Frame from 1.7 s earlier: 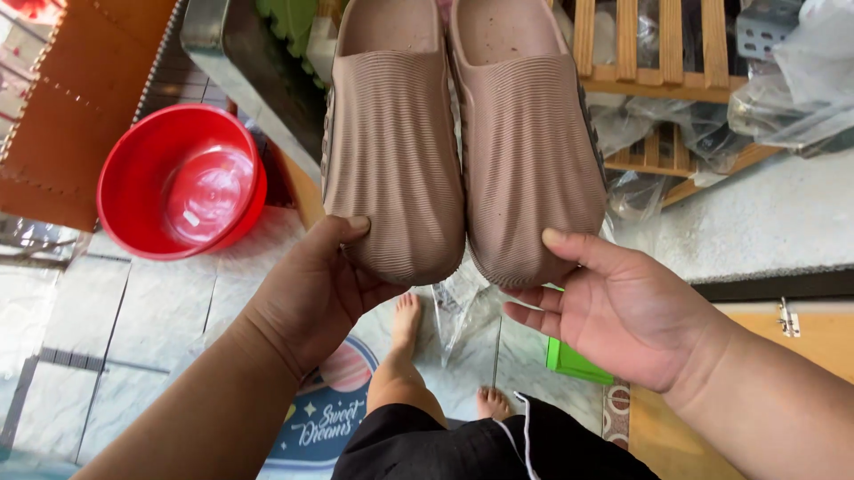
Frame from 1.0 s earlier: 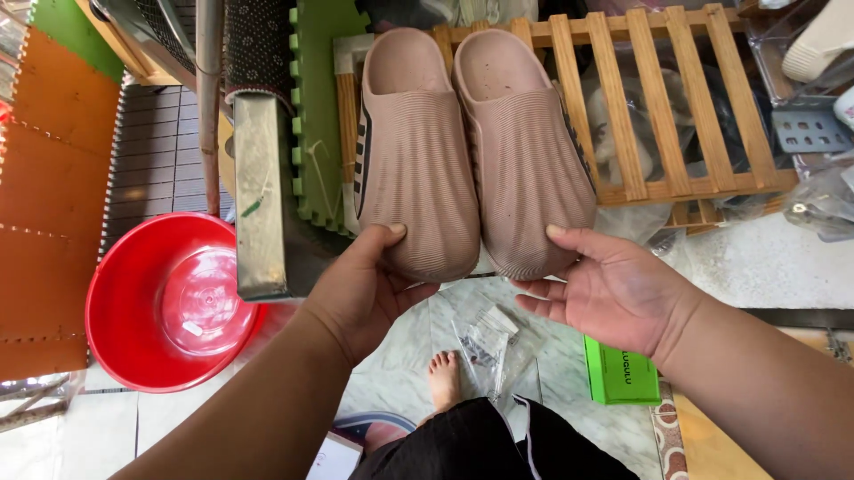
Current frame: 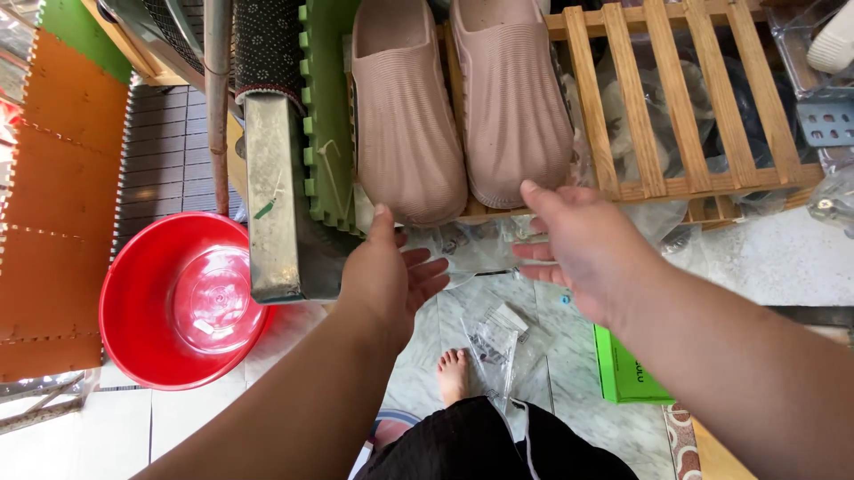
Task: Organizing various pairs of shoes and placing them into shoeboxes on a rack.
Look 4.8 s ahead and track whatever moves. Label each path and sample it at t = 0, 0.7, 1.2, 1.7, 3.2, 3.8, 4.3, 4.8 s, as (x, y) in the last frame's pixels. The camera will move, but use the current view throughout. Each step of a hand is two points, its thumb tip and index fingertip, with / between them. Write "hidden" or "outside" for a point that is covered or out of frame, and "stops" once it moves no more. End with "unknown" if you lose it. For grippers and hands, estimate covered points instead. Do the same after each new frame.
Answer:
left hand: (380, 208)/(401, 234) (582, 427)/(572, 398) outside outside (360, 411)/(370, 402) (295, 445)/(305, 434) outside outside
right hand: (527, 189)/(537, 202) (686, 472)/(667, 391) outside outside (366, 426)/(363, 411) (300, 455)/(299, 442) outside/(295, 472) outside/(296, 471)

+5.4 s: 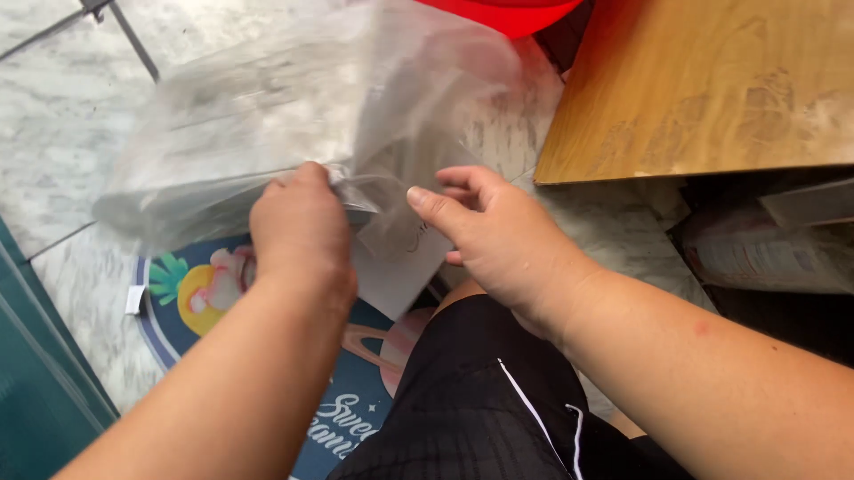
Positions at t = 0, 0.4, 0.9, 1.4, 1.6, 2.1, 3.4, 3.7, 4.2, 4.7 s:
shoebox in translucent MWC bag: (287, 133) (517, 145) (808, 309) outside outside outside outside outside outside outside
left hand: (314, 170)/(323, 170) (544, 203)/(539, 203) outside outside outside outside outside outside outside/(792, 377) (852, 391)/(806, 373)
right hand: (415, 192)/(435, 178) (683, 145)/(593, 160) outside outside outside outside outside outside outside outside

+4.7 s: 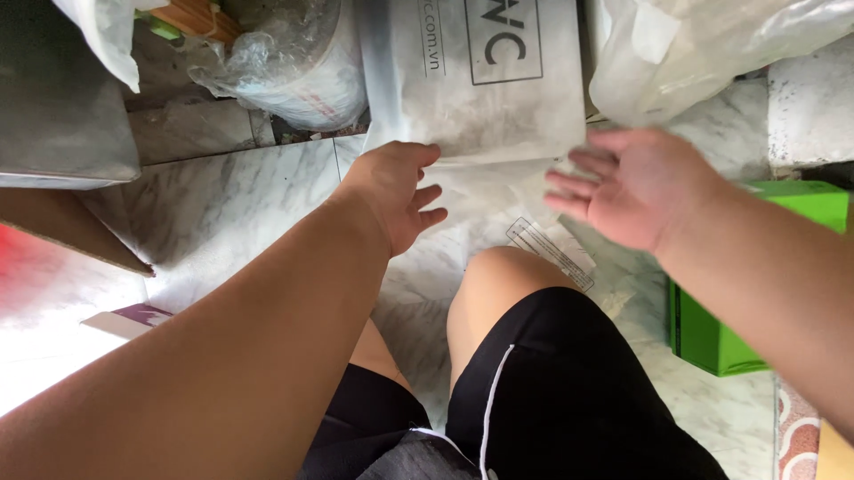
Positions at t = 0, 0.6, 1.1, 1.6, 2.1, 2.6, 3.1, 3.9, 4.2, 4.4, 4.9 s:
green GULUGULU shoebox: (754, 280) (754, 280) (754, 280) (754, 280) (754, 280) outside (834, 331) outside outside outside (759, 356)
left hand: (434, 149)/(427, 151) (440, 123)/(434, 124) (454, 134)/(457, 138) (613, 199)/(606, 192) (829, 360)/(792, 334) (840, 317)/(789, 301) (782, 340)/(739, 331) outside/(795, 297) outside/(851, 299) outside (702, 390)/(671, 366)
right hand: (598, 134)/(585, 137) (585, 108)/(566, 118) (572, 168)/(557, 173) (653, 236)/(624, 224) (820, 359)/(810, 340) (820, 353)/outside (781, 362)/(789, 365) outside/(813, 353) outside outside outside/(785, 318)

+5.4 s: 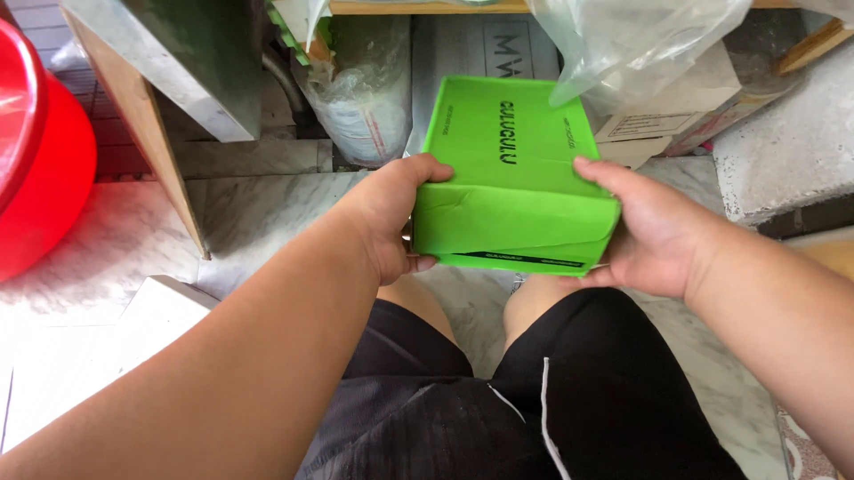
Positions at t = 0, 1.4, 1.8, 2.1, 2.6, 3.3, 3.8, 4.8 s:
green GULUGULU shoebox: (514, 171) (511, 81) (507, 65) stops
white and purple Biti's shoebox: (147, 327) (147, 327) (147, 327) (147, 327) (147, 327) (147, 327) (178, 343) (214, 295)
left hand: (444, 168)/(453, 183) (481, 84)/(471, 81) (463, 109)/(447, 96) (415, 134)/(408, 125) (218, 265)/(220, 253) (117, 442)/(96, 454) (137, 406)/(144, 436) (95, 411)/(140, 404)
right hand: (577, 152)/(545, 189) (553, 82)/(535, 85) (536, 103)/(520, 106) (482, 122)/(466, 122) (252, 218)/(258, 219) (153, 293)/(180, 288) (165, 282)/(191, 282) (173, 224)/(260, 217)

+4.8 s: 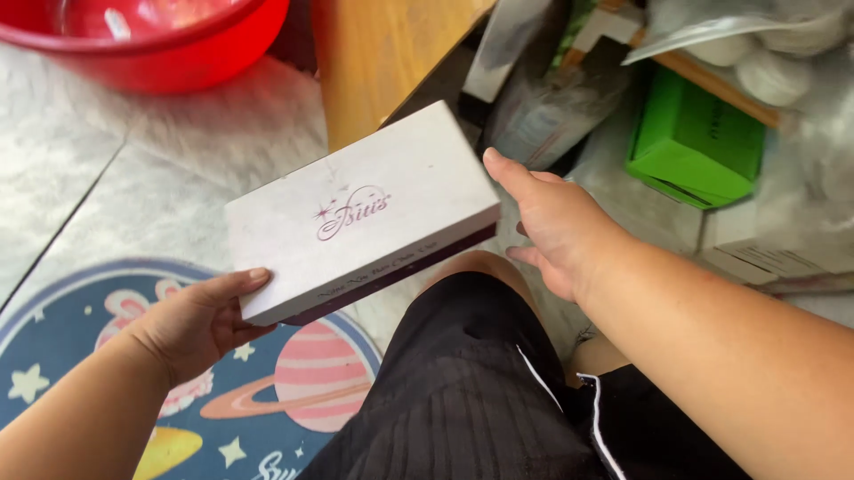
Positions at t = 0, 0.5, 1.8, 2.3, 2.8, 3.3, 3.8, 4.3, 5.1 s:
white and purple Biti's shoebox: (363, 216) (588, 187) hidden hidden hidden hidden hidden hidden hidden
left hand: (262, 269)/(278, 281) (465, 176)/(472, 177) unknown
right hand: (494, 156)/(504, 180) (839, 289)/(748, 265) unknown

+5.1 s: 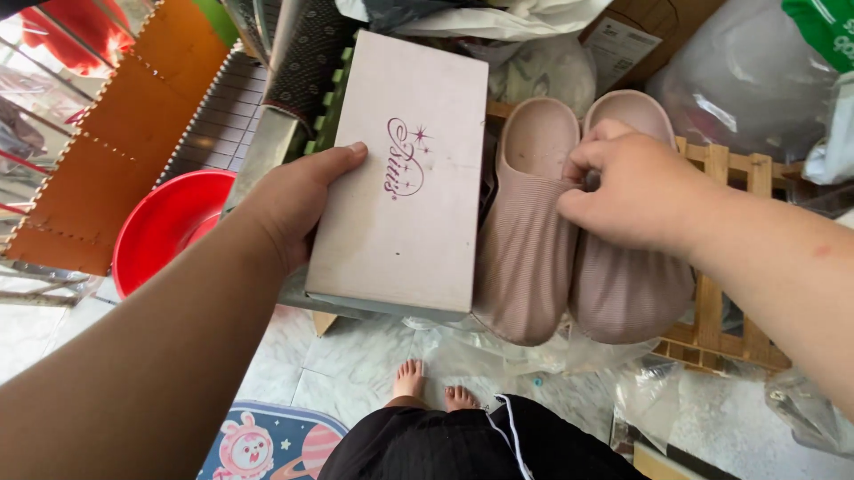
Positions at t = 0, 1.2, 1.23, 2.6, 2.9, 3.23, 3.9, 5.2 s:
dusty pink ribbed slipper: (530, 224) (511, 175) (512, 175) (518, 166) (518, 166) (518, 166) (518, 166) hidden
dusty pink ribbed slipper: (631, 227) (594, 209) (597, 211) (619, 168) (619, 168) (619, 168) (619, 168) hidden
white and purple Biti's shoebox: (403, 173) (381, 154) (381, 154) (381, 154) (381, 154) (381, 154) (381, 154) hidden
left hand: (359, 150)/(371, 174) (505, 292)/(531, 177) (505, 291)/(529, 177) (429, 304)/(435, 231) (422, 321)/(422, 250) (399, 402)/(400, 330) outside outside
right hand: (562, 202)/(576, 190) (578, 220)/(674, 173) (579, 220)/(675, 173) (578, 300)/(678, 211) (586, 313)/(671, 225) (504, 404)/(580, 324) outside outside

